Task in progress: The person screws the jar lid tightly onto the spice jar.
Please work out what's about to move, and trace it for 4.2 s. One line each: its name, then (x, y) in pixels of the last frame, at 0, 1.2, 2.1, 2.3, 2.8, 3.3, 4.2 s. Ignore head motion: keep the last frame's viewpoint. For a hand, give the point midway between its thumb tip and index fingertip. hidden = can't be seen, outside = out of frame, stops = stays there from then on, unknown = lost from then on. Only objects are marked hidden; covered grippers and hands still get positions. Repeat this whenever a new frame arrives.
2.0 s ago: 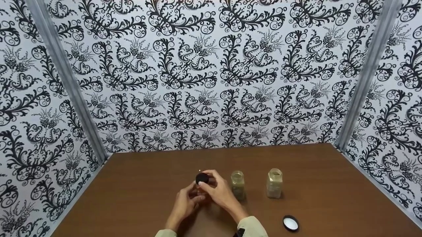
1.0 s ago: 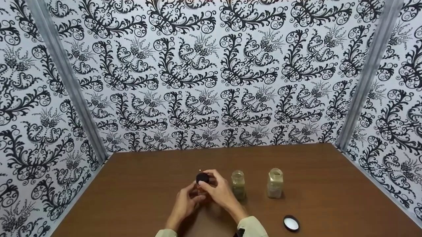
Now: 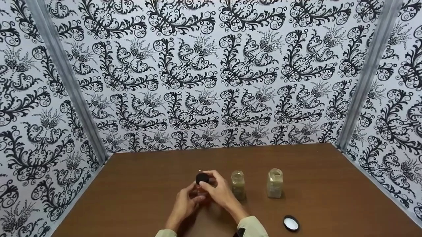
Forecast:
right hand: (202, 180) (202, 181) (201, 180) (204, 175) (208, 168) (225, 168) (242, 185)

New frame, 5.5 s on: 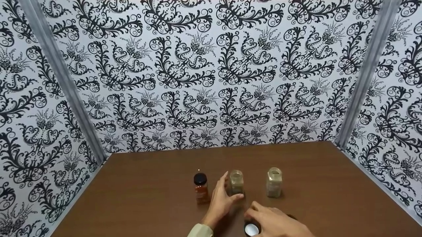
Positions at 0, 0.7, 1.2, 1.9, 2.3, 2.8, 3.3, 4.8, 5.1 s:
black jar lid: (252, 229) (252, 230) (247, 213) (239, 184) (237, 179) (237, 172) stops
right hand: (247, 232) (248, 235) (243, 217) (236, 187) (235, 181) (236, 175) stops

